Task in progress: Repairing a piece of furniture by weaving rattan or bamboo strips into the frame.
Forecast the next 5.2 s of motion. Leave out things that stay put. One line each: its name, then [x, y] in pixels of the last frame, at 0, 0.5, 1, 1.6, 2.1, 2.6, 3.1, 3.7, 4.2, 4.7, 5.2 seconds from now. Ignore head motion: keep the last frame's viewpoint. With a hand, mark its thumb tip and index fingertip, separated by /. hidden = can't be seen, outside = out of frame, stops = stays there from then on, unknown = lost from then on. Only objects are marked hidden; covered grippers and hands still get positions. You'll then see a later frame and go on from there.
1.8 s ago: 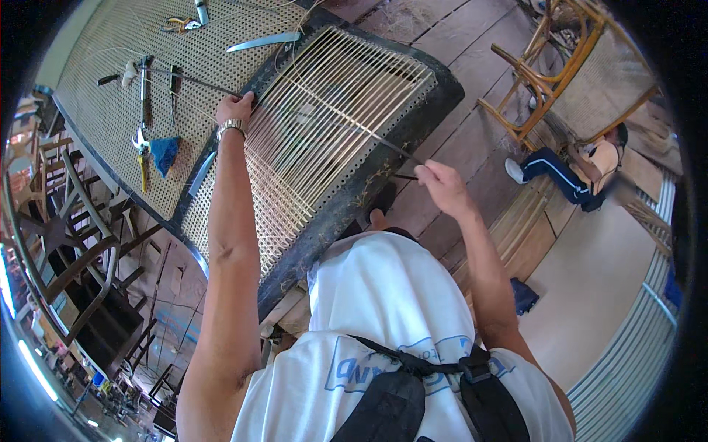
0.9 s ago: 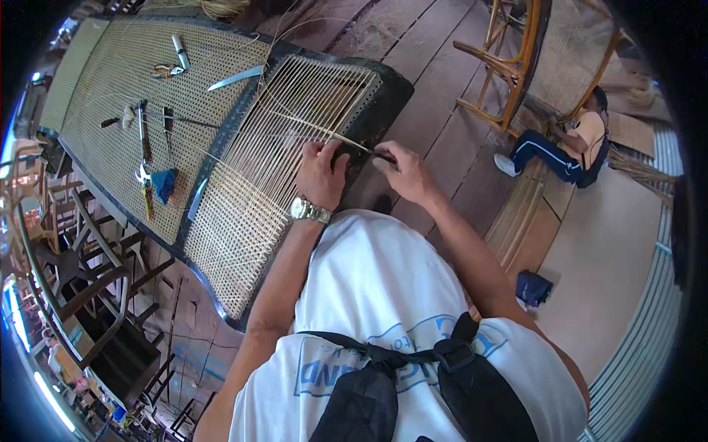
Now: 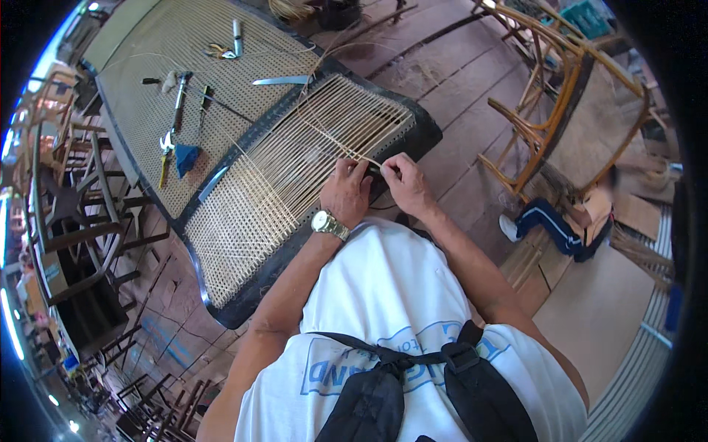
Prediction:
silver knife blade: [282, 81] [282, 81] [285, 85] [288, 90] [224, 63] stops
thin rattan strip: [332, 139] [332, 141] [333, 145] [331, 147] [335, 146] [333, 147] [341, 152] [334, 144] stops
thin rattan strip: [329, 137] [330, 143] [330, 146] [328, 148] [332, 146] [330, 148] [338, 154] [331, 143] stops
left hand: [367, 180]/[366, 164] [325, 152]/[320, 146] [294, 99]/[282, 81] [281, 91]/[281, 85] [257, 87]/[252, 85] [275, 83]/[273, 83] [307, 126]/[300, 130] [359, 172]/[352, 161] [355, 189]/[364, 192] [374, 192]/[364, 185] [372, 192]/[372, 188]
right hand: [383, 168]/[386, 167] [373, 169]/[379, 169] [382, 183]/[387, 184] [384, 183]/[391, 185] [386, 184]/[391, 186] [388, 184]/[393, 186] [391, 179]/[393, 182] [379, 190]/[381, 192] [373, 194]/[364, 191] [385, 185]/[371, 186] [374, 177]/[375, 184]

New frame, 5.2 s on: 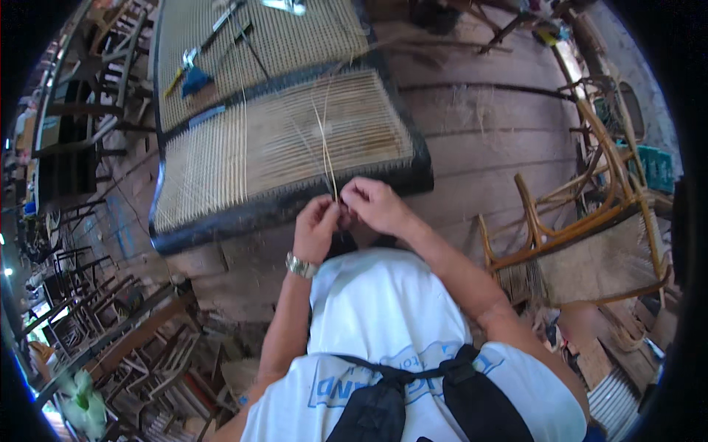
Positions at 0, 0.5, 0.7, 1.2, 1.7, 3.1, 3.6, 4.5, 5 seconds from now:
yellow-handled pruning shears: [183, 69] [183, 69] [183, 69] [183, 69] [188, 75] [475, 255] [473, 258] [375, 242] [360, 216]
blue cloth: [196, 81] [196, 81] [196, 81] [196, 81] [211, 86] [245, 74] stops
thin rattan strip: [324, 144] [326, 137] [328, 134] [327, 141] [326, 132] [330, 140] [322, 129] [330, 130] [329, 126]
thin rattan strip: [322, 145] [326, 140] [328, 138] [328, 145] [329, 136] [327, 139] [318, 128] [326, 128] [325, 124]
left hand: [335, 206]/[338, 203] [343, 213]/[352, 220] [344, 212]/[354, 223] [344, 213]/[356, 228] [350, 202]/[362, 214] [349, 185]/[344, 184] [363, 178]/[355, 173] [353, 173]/[354, 167] [346, 163]/[346, 160]
right hand: [345, 194]/[343, 201] [373, 108]/[372, 114] [346, 45]/[350, 51] [217, 50]/[219, 49] [194, 77]/[200, 66] [478, 246]/[472, 244] [485, 259]/[468, 249] [377, 251]/[358, 230] [360, 219]/[344, 203]

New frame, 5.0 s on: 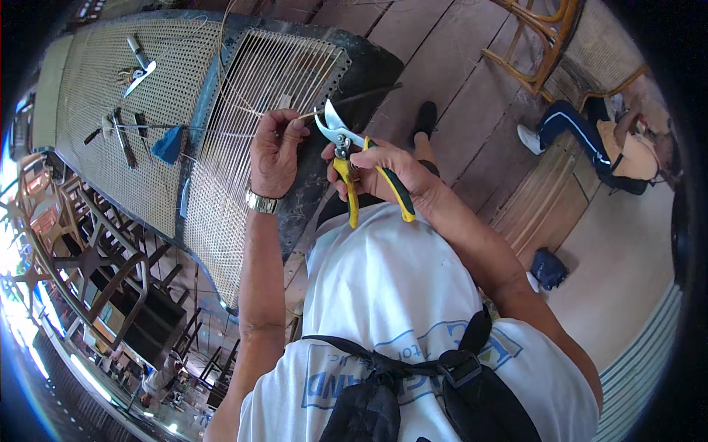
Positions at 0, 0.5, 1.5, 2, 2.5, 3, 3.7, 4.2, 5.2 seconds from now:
yellow-handled pruning shears: [351, 155] [356, 164] [334, 176] [314, 187] [309, 189] [304, 196] [403, 140] [379, 153] [386, 156]
long thin metal rod: [230, 133] [230, 133] [230, 133] [230, 133] [230, 133] [230, 133] [230, 133] [230, 133] [248, 134]
thin rattan strip: [248, 110] [250, 112] [246, 116] [247, 120] [248, 120] [247, 119] [264, 128] [277, 116] [277, 117]
thin rattan strip: [248, 112] [248, 113] [247, 116] [250, 117] [251, 117] [250, 115] [263, 131] [276, 120] [276, 121]
left hand: [297, 120]/[297, 117] [299, 123]/[298, 122] [311, 125]/[309, 116] [306, 122]/[310, 119] [303, 118]/[311, 115] [304, 116]/[312, 114] [311, 177]/[318, 173] [342, 137]/[360, 127] [326, 163]/[346, 152]
right hand: [354, 157]/[328, 156] [349, 163]/[333, 163] [343, 165]/[329, 164] [329, 170]/[324, 157] [331, 170]/[319, 155] [330, 172]/[328, 163] [411, 119]/[400, 111] [404, 137]/[388, 138] [401, 184]/[385, 183]

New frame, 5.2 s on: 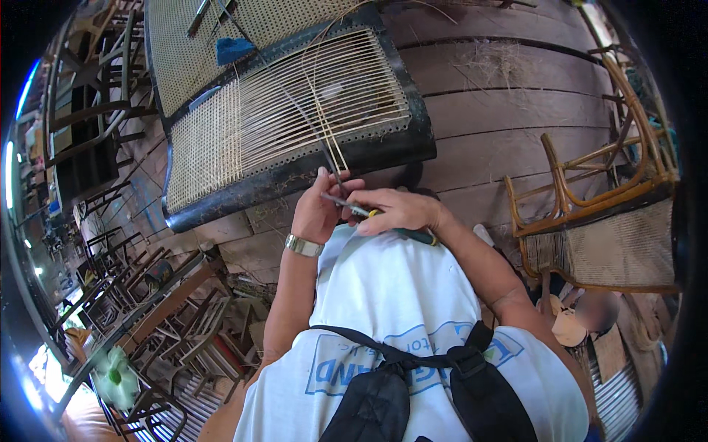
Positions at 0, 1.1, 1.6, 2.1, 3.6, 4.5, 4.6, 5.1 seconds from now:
yellow-handled pruning shears: [371, 213] [279, 21] [261, 14] stops
long thin metal rod: [290, 97] [275, 86] stops
thin rattan strip: [322, 114] [322, 114] [316, 102] [330, 116] [315, 99] [326, 119] [326, 117] [318, 105]
thin rattan strip: [319, 116] [319, 116] [314, 104] [320, 112] [312, 101] [313, 114] stops
left hand: [325, 172]/[344, 175] [275, 229]/[264, 218] [339, 171]/[347, 175] [321, 168]/[327, 175] [327, 152]/[326, 158] [317, 166]/[313, 177] [319, 168]/[315, 180] [343, 167]/[345, 179]
right hand: [363, 231]/[353, 220] [290, 28]/[283, 15] [321, 32]/[316, 26] [326, 31]/[323, 27] [315, 39]/[304, 48] [308, 50]/[308, 49] [307, 51]/[307, 48] [311, 51]/[314, 47]

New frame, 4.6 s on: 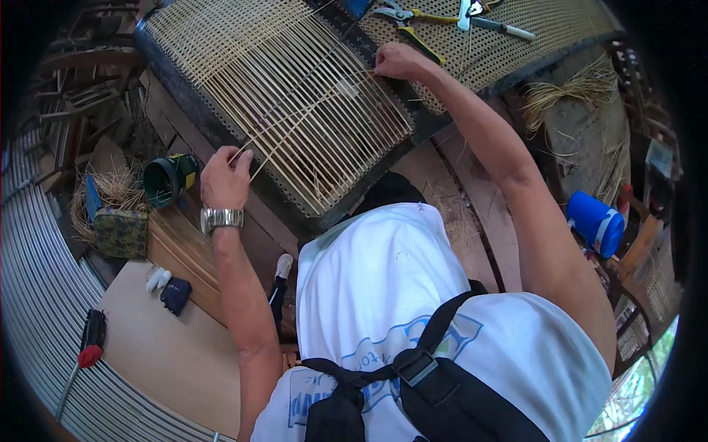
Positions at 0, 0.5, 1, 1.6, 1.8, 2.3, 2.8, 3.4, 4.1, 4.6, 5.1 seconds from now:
thin rattan strip: [306, 115] [311, 111] [310, 112] [314, 109] [313, 109] [303, 115] [292, 117] [308, 106] [312, 105] [308, 110] [300, 116]
left hand: [244, 152]/[235, 151] [255, 174]/[248, 178] [259, 169]/[255, 173] [258, 168]/[255, 172] [256, 170]/[254, 174] [220, 199]/[222, 204] [172, 245]/[171, 246] [240, 163]/[223, 157] [235, 165]/[236, 166] [233, 180]/[232, 182] [224, 183]/[229, 180]
right hand: [376, 69]/[381, 66] [378, 73]/[385, 73] [374, 59]/[369, 52] [386, 60]/[392, 69] [385, 62]/[388, 61] [364, 65]/[369, 59] [375, 63]/[379, 58] [395, 59]/[402, 57] [385, 61]/[390, 56] [399, 71]/[396, 66] [392, 70]/[393, 63]

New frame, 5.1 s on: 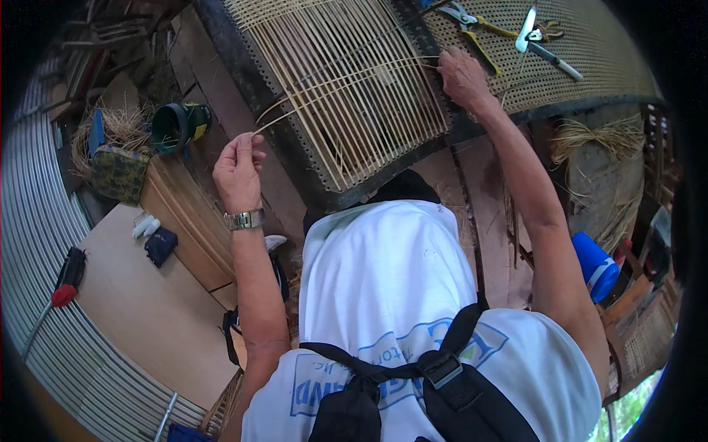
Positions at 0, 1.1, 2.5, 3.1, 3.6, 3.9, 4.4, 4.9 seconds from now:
thin rattan strip: [337, 87] [353, 82] [382, 140] [399, 132] [407, 129] [408, 130] [368, 142] [368, 141]
thin rattan strip: [335, 81] [352, 75] [362, 73] stops
left hand: [245, 135]/[250, 134] [274, 120]/[269, 122] [292, 205]/[286, 193] [308, 191]/[302, 192] [308, 180]/[304, 183] [297, 189]/[292, 188] [457, 148]/[452, 131] [458, 123]/[457, 120]
right hand: [440, 68]/[443, 61] [424, 69]/[431, 68] [462, 124]/[469, 124] [532, 156]/[536, 158] [491, 150]/[500, 141] [497, 134]/[501, 129] [475, 136]/[474, 139] [495, 141]/[493, 136]

